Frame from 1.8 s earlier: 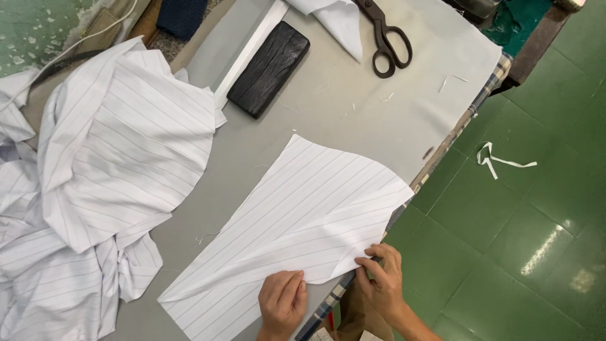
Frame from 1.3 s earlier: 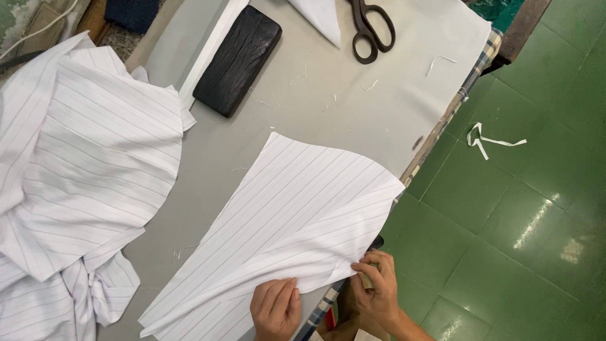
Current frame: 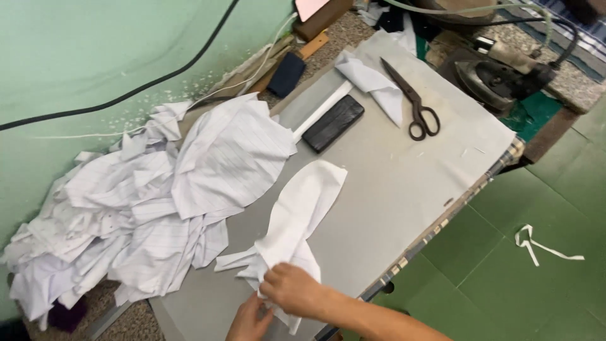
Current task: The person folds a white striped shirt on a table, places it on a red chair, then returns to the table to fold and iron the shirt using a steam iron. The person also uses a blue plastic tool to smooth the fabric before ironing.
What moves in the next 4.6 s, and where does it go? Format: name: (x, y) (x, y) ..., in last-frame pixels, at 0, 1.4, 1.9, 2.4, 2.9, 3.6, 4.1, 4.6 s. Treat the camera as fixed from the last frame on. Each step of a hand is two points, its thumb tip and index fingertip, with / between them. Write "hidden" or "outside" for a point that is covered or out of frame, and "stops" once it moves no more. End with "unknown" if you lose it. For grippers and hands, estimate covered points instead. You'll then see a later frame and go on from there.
white striped shirt piece: (289, 232) (219, 313) (267, 184) (268, 166) (296, 193) (312, 220) (312, 216) (317, 215)
left hand: (272, 309)/(269, 303) (172, 270)/(186, 272) (160, 192)/(156, 182) (141, 200)/(160, 202) (256, 261)/(258, 247) (293, 302)/(293, 293) (292, 306)/(292, 294) (307, 304)/(309, 302)
right hand: (272, 292)/(270, 292) (269, 306)/(266, 286) (325, 109)/(309, 89) (370, 88)/(355, 74) (387, 204)/(373, 195) (406, 236)/(398, 228) (405, 234)/(399, 226) (307, 315)/(316, 291)

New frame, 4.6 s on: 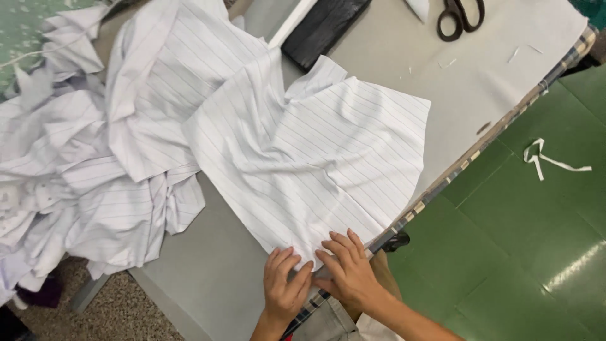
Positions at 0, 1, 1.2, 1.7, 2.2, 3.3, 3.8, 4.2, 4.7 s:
white striped shirt piece: (312, 161) (255, 156) (292, 148) (298, 177) (299, 175) (347, 164) stops
left hand: (308, 267)/(311, 265) (22, 217)/outside (164, 258)/(163, 263) (236, 255)/(246, 250) (240, 258)/(251, 253) (397, 108)/(388, 105) (383, 99)/(391, 103) (375, 97)/(382, 105) (378, 98)/(384, 105)
right hand: (309, 277)/(318, 252) (542, 182)/(537, 161) (431, 229)/(425, 213) (407, 214)/(396, 204) (402, 233)/(393, 226) (407, 183)/(435, 181) (413, 190)/(416, 186) (408, 201)/(403, 190) (411, 200)/(405, 190)

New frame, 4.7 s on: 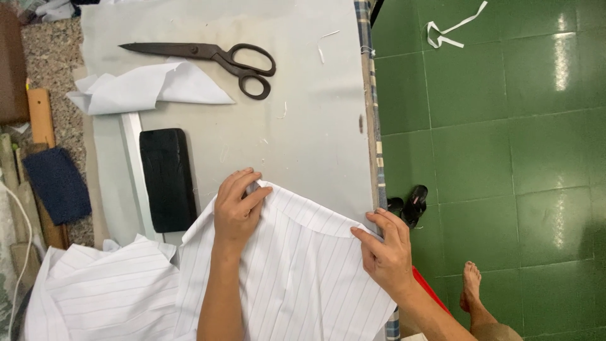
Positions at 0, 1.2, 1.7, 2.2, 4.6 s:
white striped shirt piece: (287, 265) (290, 271) (219, 300) (236, 289) (288, 269)
blue triangular tool: hidden hidden hidden outside (313, 240)
left hand: (260, 188)/(269, 189) outside outside (267, 301)/(244, 310) (360, 269)/(353, 265)
right hand: (368, 230)/(354, 230) (390, 258)/(413, 263) (256, 255)/(231, 226) (195, 229)/(174, 212) (311, 231)/(310, 221)

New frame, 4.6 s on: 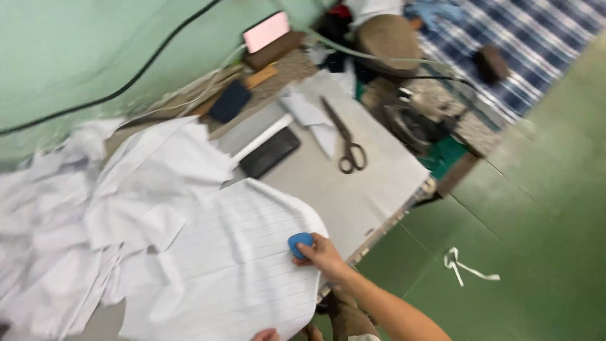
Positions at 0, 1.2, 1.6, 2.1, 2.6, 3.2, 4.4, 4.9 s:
blue triangular tool: (300, 244) (264, 318) (243, 328) (244, 323) (196, 308) (222, 251) (244, 121) (233, 115)
left hand: (272, 315)/(270, 308) (212, 265)/(210, 241) (213, 266)/(210, 242) (214, 266)/(211, 241) (179, 257)/(186, 243) (186, 259)/(191, 247) (244, 282)/(240, 277) unknown
right hand: (297, 244)/(299, 242) (263, 325)/(264, 317) (241, 333)/(243, 328) (241, 330)/(243, 324) (213, 305)/(205, 303) (233, 253)/(232, 250) (245, 121)/(250, 116) (236, 110)/(242, 107)

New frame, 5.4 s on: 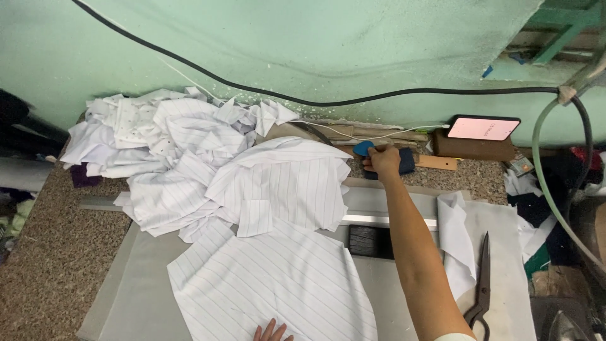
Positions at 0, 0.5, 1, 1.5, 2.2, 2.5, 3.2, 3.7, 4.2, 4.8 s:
white striped shirt piece: (275, 284) (275, 284) (246, 337) (247, 326) outside outside outside outside outside outside
left hand: (295, 335)/(292, 332) outside/(254, 340) outside/(214, 334) outside outside outside outside outside outside outside
right hand: (369, 149)/(374, 149) (337, 258)/(364, 261) outside outside outside outside outside outside outside outside

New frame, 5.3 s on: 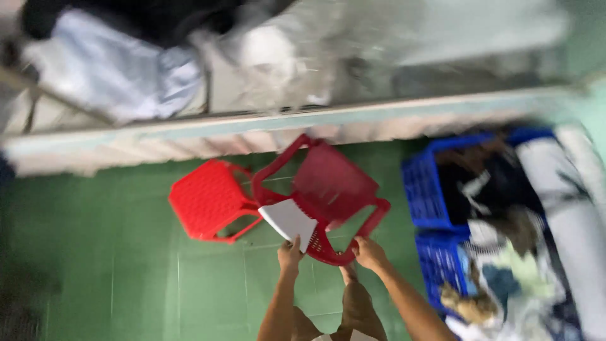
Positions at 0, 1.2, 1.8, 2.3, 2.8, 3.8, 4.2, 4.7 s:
white striped shirt piece: (289, 223) outside outside outside outside hidden hidden hidden
dark red plastic armchair: (324, 197) outside outside outside outside outside hidden hidden
left hand: (298, 235)/(300, 240) outside outside outside outside unknown
right hand: (354, 247)/(354, 240) outside outside outside outside outside outside outside

